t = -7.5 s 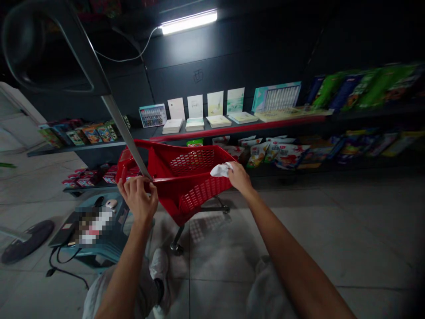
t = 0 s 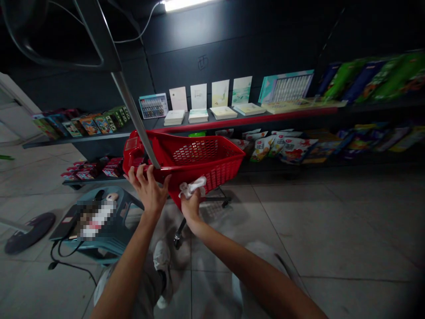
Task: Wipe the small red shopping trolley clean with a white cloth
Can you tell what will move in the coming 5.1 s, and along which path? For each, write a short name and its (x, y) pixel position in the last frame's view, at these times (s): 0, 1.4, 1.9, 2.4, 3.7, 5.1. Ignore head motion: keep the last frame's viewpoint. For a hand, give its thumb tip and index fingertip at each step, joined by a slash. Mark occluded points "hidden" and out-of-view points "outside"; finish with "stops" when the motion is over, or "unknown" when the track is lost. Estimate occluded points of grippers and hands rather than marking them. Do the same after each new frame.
white cloth: (193, 187) (183, 192) (205, 182) hidden (202, 184) (214, 186)
left hand: (168, 177)/(154, 167) (161, 174)/(148, 164) (161, 174)/(148, 164) (160, 173)/(147, 164) (154, 175)/(143, 165) (153, 175)/(141, 166)
right hand: (183, 193)/(188, 183) (188, 195)/(181, 188) (204, 182)/(203, 182) unknown

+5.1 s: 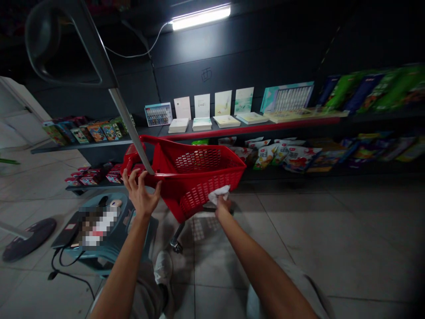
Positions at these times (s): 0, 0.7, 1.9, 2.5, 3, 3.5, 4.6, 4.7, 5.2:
small red shopping trolley: (187, 174) (188, 178) (183, 183) (187, 186) (197, 185) (204, 188) (205, 182) stops
white cloth: (219, 194) (219, 178) (222, 211) (241, 192) (236, 206) (232, 207) (239, 226) (240, 227) (203, 242)
left hand: (160, 182)/(149, 173) (146, 182)/(139, 167) (187, 195)/(160, 193) (188, 199)/(163, 193) (191, 197)/(171, 188) (185, 203)/(173, 183) (191, 199)/(179, 180) (193, 200)/(180, 180) (194, 201)/(181, 180)
right hand: (220, 193)/(221, 191) (227, 182)/(222, 177) (228, 211)/(223, 212) (249, 191)/(242, 189) (243, 207)/(237, 205) (245, 216)/(234, 214) (236, 228)/(241, 220) (240, 226)/(248, 217) (204, 239)/(203, 233)

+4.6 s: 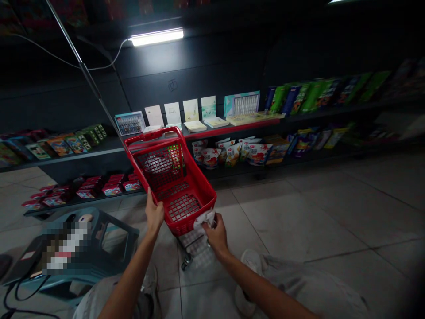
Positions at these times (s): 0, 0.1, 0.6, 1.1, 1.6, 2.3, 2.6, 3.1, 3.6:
small red shopping trolley: (173, 185) (173, 185) (175, 185) (176, 186) (172, 193) (174, 202) (175, 202) (178, 207) (179, 204)
white cloth: (205, 220) (206, 220) (174, 241) (223, 207) (201, 194) (199, 156) (187, 166) (156, 154) (168, 193)
left hand: (161, 203)/(148, 186) (163, 204)/(150, 186) (164, 204)/(150, 187) (159, 205)/(148, 188) (150, 212)/(144, 191) (143, 213)/(143, 195) (145, 200)/(142, 186) (146, 204)/(144, 190) (148, 204)/(147, 190)
right hand: (201, 222)/(207, 215) (205, 220)/(212, 211) (174, 238)/(175, 233) (220, 208)/(221, 204) (206, 205)/(196, 199) (199, 164)/(191, 163) (189, 173)/(181, 172) (157, 164)/(151, 159) (171, 189)/(166, 190)

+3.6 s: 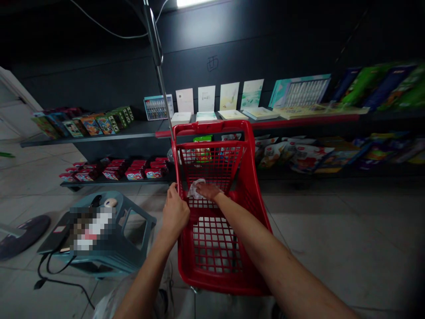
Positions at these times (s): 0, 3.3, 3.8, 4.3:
small red shopping trolley: (218, 209) (212, 196) (211, 195) (209, 190)
white cloth: (196, 189) (192, 183) (195, 208) (199, 247)

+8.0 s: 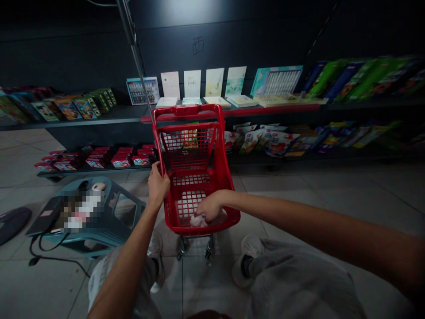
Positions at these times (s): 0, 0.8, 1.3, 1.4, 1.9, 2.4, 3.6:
small red shopping trolley: (193, 174) (196, 175) (199, 178) (198, 179) (192, 175) (203, 170) (225, 160)
white cloth: (202, 219) (216, 185) (219, 188) (220, 195) (213, 196) (211, 195) (257, 142)
left hand: (165, 174)/(161, 162) (165, 169)/(163, 160) (239, 237)/(232, 240) (236, 236)/(229, 239) (218, 233)/(207, 235) (204, 222)/(197, 223) (186, 194)/(181, 199)
right hand: (209, 220)/(208, 224) (217, 179)/(217, 178) (222, 183)/(217, 181) (221, 192)/(219, 191) (218, 191)/(215, 194) (214, 192)/(213, 197) (258, 158)/(249, 147)

